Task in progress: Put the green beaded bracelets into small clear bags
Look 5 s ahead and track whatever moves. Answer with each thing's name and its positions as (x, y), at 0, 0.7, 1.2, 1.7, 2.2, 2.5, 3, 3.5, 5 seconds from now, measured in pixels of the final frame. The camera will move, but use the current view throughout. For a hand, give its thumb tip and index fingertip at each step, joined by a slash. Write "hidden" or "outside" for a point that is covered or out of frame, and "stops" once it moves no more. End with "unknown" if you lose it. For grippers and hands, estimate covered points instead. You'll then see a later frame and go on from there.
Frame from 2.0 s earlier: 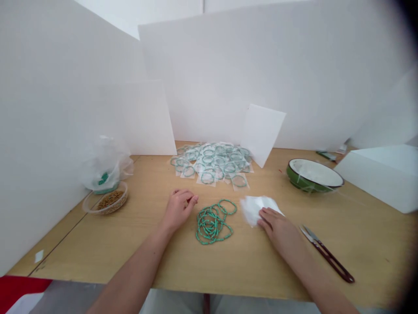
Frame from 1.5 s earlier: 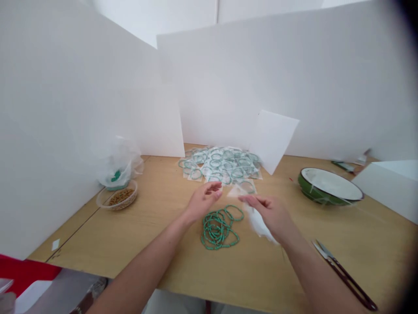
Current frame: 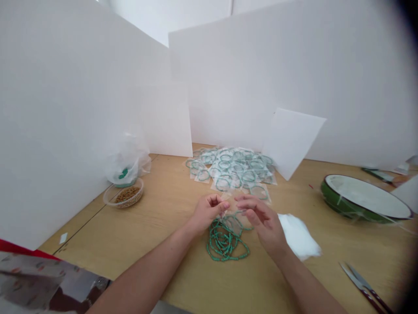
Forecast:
green beaded bracelet: (244, 222) hidden hidden (239, 223) (247, 204) (244, 200) (240, 207) (240, 203) (237, 216)
small clear plastic bag: (231, 210) (233, 212) (236, 203) (222, 187) (226, 199) (232, 205) (236, 209) (238, 204) (235, 213)
left hand: (231, 204)/(223, 210) (244, 232)/(241, 205) (241, 227)/(237, 204) (221, 197)/(216, 199) (223, 200)/(219, 202) (229, 207)/(226, 206) (234, 210)/(233, 206) (230, 203)/(231, 203) (228, 201)/(226, 202)
right hand: (247, 211)/(239, 207) (235, 214)/(237, 216) (238, 210)/(236, 211) (240, 222)/(245, 224) (259, 203)/(260, 205) (257, 199)/(256, 200) (251, 205)/(244, 201) (250, 205)/(245, 195) (248, 203)/(254, 189)

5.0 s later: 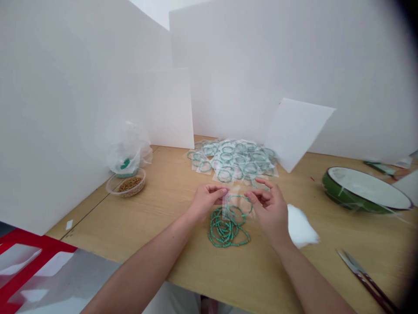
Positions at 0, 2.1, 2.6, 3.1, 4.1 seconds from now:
green beaded bracelet: (239, 205) (231, 196) (238, 201) (235, 200) (238, 202)
small clear plastic bag: (237, 202) (231, 196) (238, 200) (235, 201) (239, 203)
left hand: (231, 190)/(228, 192) (223, 185)/(219, 181) (226, 189)/(224, 184) (226, 187)/(223, 184) (226, 192)/(223, 191)

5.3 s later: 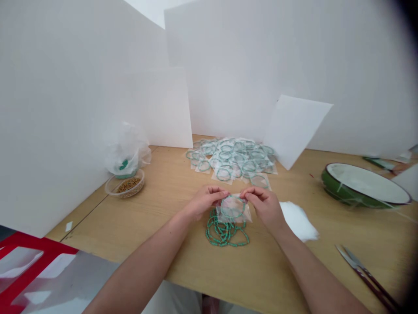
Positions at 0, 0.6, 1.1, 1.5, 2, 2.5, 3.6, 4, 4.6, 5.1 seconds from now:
left hand: (232, 193)/(230, 198) (233, 197)/(230, 195) (233, 198)/(230, 194) (228, 189)/(228, 185) (229, 191)/(227, 187) (210, 175)/(208, 172) (229, 188)/(232, 187) (231, 195)/(227, 194) (222, 182)/(217, 180) (228, 190)/(226, 185)
right hand: (244, 194)/(243, 199) (246, 192)/(244, 197) (235, 198)/(237, 192) (238, 197)/(239, 192) (236, 202)/(241, 202) (265, 193)/(269, 195) (245, 192)/(244, 190) (252, 188)/(242, 186) (242, 195)/(236, 197) (242, 197)/(245, 201)

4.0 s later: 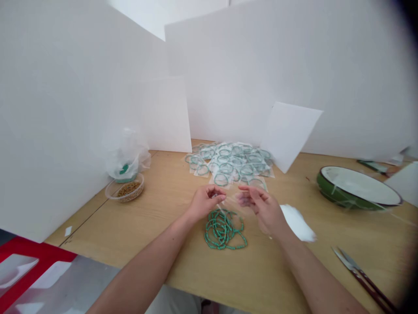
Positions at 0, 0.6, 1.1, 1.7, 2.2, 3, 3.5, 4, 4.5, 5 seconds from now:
green beaded bracelet: (234, 222) (234, 222) (234, 222) (234, 222) (234, 222) (234, 222) (234, 221) (233, 207) (239, 192) (238, 194)
small clear plastic bag: (234, 201) (230, 193) (231, 196) (231, 198) (233, 205) (237, 195) (226, 184) (228, 192) (231, 196) (234, 197)
left hand: (229, 198)/(225, 197) (219, 186)/(215, 184) (225, 193)/(224, 189) (226, 195)/(218, 195) (227, 198)/(227, 200) (229, 198)/(230, 194) (221, 190)/(216, 192) (224, 194)/(220, 194) (227, 197)/(225, 198) (229, 200)/(228, 199)
right hand: (248, 191)/(240, 189) (239, 198)/(234, 200) (239, 200)/(242, 204) (241, 197)/(238, 199) (239, 203)/(231, 195) (240, 201)/(243, 207) (236, 209)/(236, 206) (241, 202)/(242, 203) (249, 193)/(250, 192) (251, 195)/(248, 193)

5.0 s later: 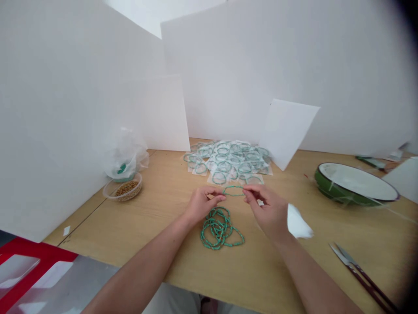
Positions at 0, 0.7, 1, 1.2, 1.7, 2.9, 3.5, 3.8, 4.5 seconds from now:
green beaded bracelet: (234, 191) (231, 195) (230, 191) (229, 191) (228, 194) (218, 199) (215, 190) (213, 186) (221, 193)
small clear plastic bag: (231, 194) (231, 196) (230, 192) (230, 192) (229, 195) (218, 198) (216, 190) (214, 187) (222, 192)
left hand: (226, 197)/(225, 196) (228, 197)/(228, 196) (226, 192)/(226, 195) (224, 190)/(226, 195) (220, 190)/(225, 195) (217, 189)/(221, 190) (205, 178)/(206, 182) (204, 177)/(206, 181) (210, 182)/(212, 184)
right hand: (247, 192)/(244, 190) (244, 194)/(236, 191) (242, 195)/(237, 186) (242, 197)/(237, 185) (237, 194)/(232, 189) (222, 188)/(217, 189) (279, 188)/(280, 197) unknown

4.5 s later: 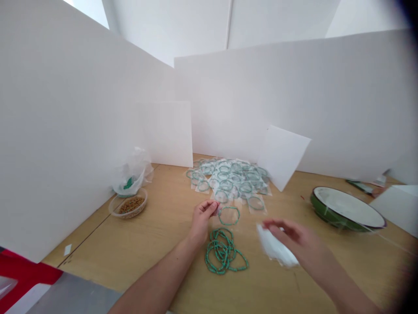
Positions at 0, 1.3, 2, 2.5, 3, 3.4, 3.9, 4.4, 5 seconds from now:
green beaded bracelet: (229, 215) (230, 219) (229, 218) (230, 220) (227, 222) (232, 220) (229, 223) (238, 234) hidden
small clear plastic bag: (229, 215) (230, 221) (227, 220) (230, 222) (227, 223) (233, 222) (229, 224) (239, 235) hidden
left hand: (217, 204)/(218, 206) (222, 208)/(222, 206) (219, 208)/(217, 205) (217, 210)/(218, 209) (228, 215)/(224, 210) (223, 215)/(227, 207) (229, 215)/(226, 211) (226, 218)/(224, 205) (216, 207)/(213, 196)
right hand: (265, 229)/(262, 225) (239, 210)/(238, 209) (241, 212)/(239, 212) (240, 210)/(239, 214) (234, 214)/(237, 214) (241, 210)/(247, 209) (235, 214)/(237, 208) (237, 223)/(237, 218) (278, 238)/(283, 244)

